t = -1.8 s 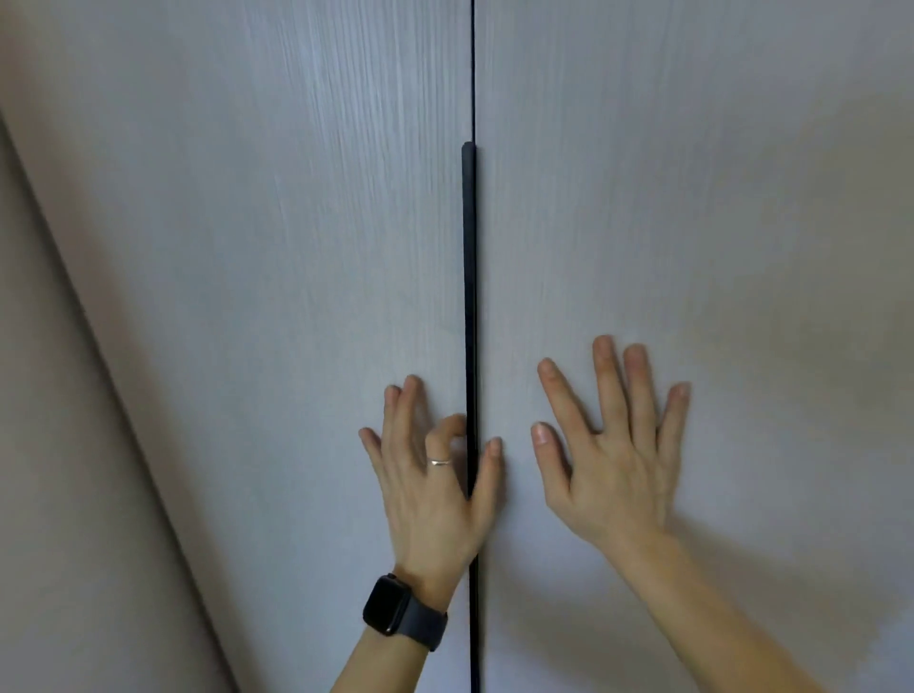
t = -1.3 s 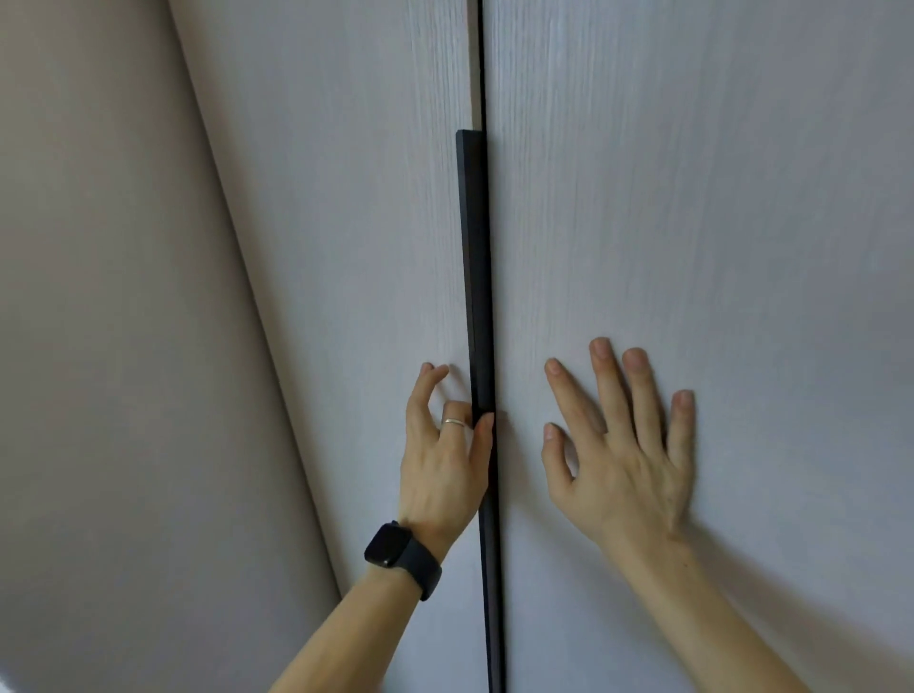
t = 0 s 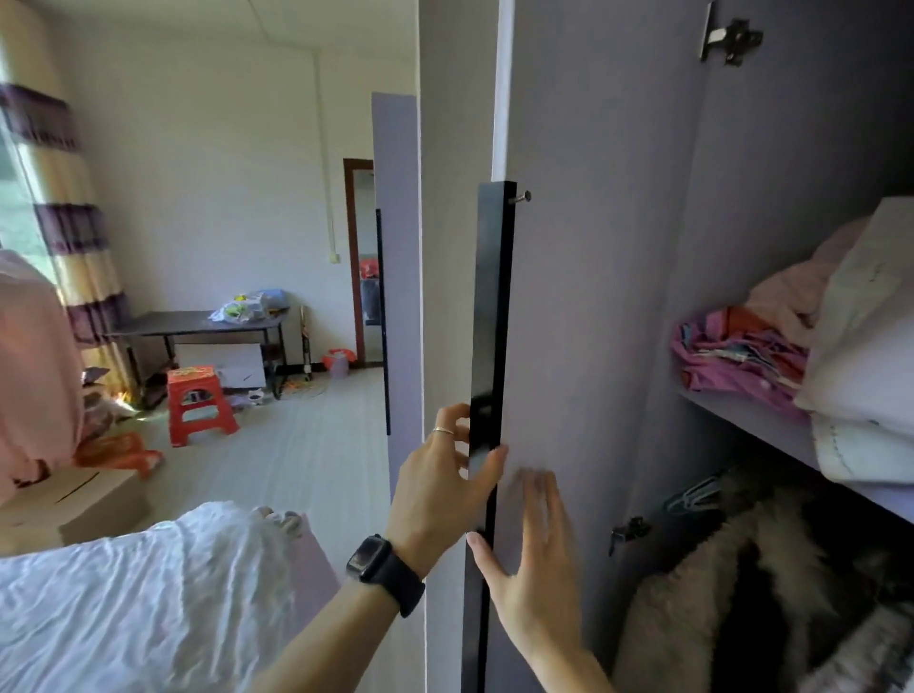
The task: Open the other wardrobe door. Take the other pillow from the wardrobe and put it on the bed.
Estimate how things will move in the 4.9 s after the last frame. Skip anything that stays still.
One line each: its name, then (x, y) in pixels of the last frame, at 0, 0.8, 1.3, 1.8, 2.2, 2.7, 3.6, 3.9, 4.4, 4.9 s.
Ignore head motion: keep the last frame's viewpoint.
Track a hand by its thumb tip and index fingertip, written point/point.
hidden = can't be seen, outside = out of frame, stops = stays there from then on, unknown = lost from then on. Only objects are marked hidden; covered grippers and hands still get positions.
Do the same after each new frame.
wardrobe door with long black handle: (586, 350) (597, 451) stops
pale pink pillow with bow patch: (874, 357) (874, 357) (874, 357) (874, 357) (874, 357) (874, 357) (874, 357) (874, 357) (874, 357) outside
left hand: (507, 447)/(476, 405) (536, 494)/(528, 448) outside outside (871, 645)/outside unknown
right hand: (469, 539)/(524, 471) (616, 609)/(648, 547) outside outside outside unknown

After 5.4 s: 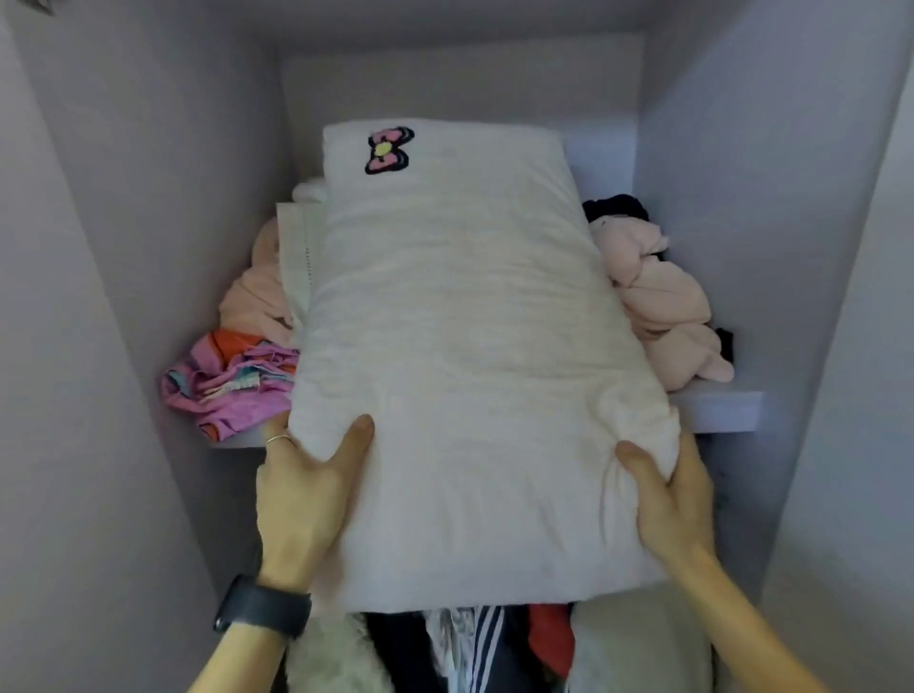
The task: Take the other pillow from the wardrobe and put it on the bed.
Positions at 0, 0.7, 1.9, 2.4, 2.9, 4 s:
pale pink pillow with bow patch: (471, 364) (481, 393) (432, 589) outside hidden hidden
left hand: (365, 418)/(310, 415) (383, 326)/(341, 295) (287, 685)/(205, 576) outside unknown
right hand: (626, 444)/(638, 408) (552, 305)/(581, 276) (545, 600)/(543, 482) outside unknown

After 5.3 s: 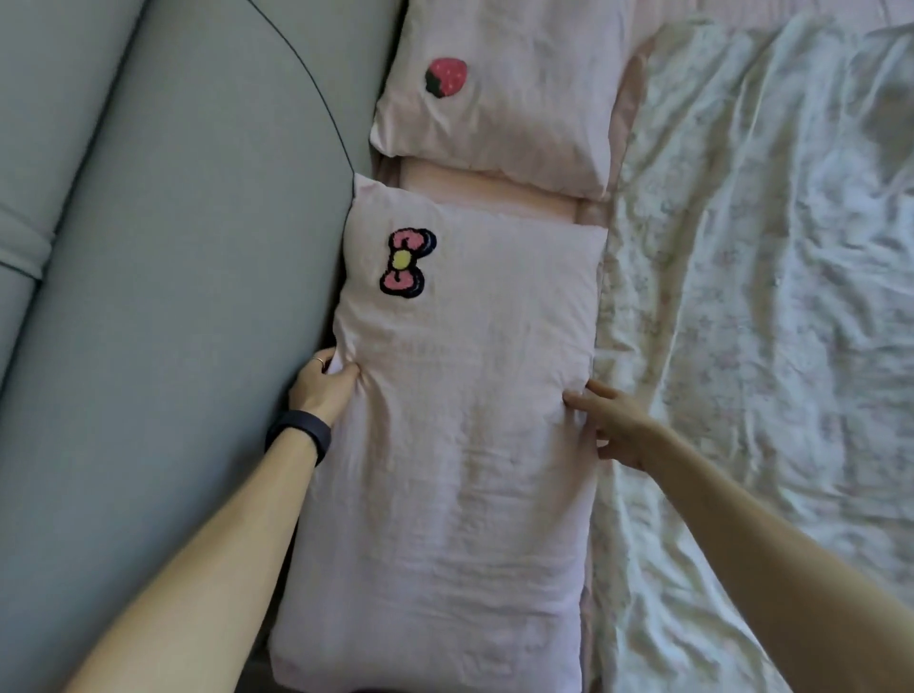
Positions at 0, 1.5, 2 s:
pale pink pillow with bow patch: (457, 436) (475, 394) (475, 390)
left hand: (354, 364)/(349, 350) (389, 401)/(362, 368) (461, 325)/(448, 282)
right hand: (562, 397)/(565, 381) (508, 381)/(536, 339) (491, 325)/(504, 286)

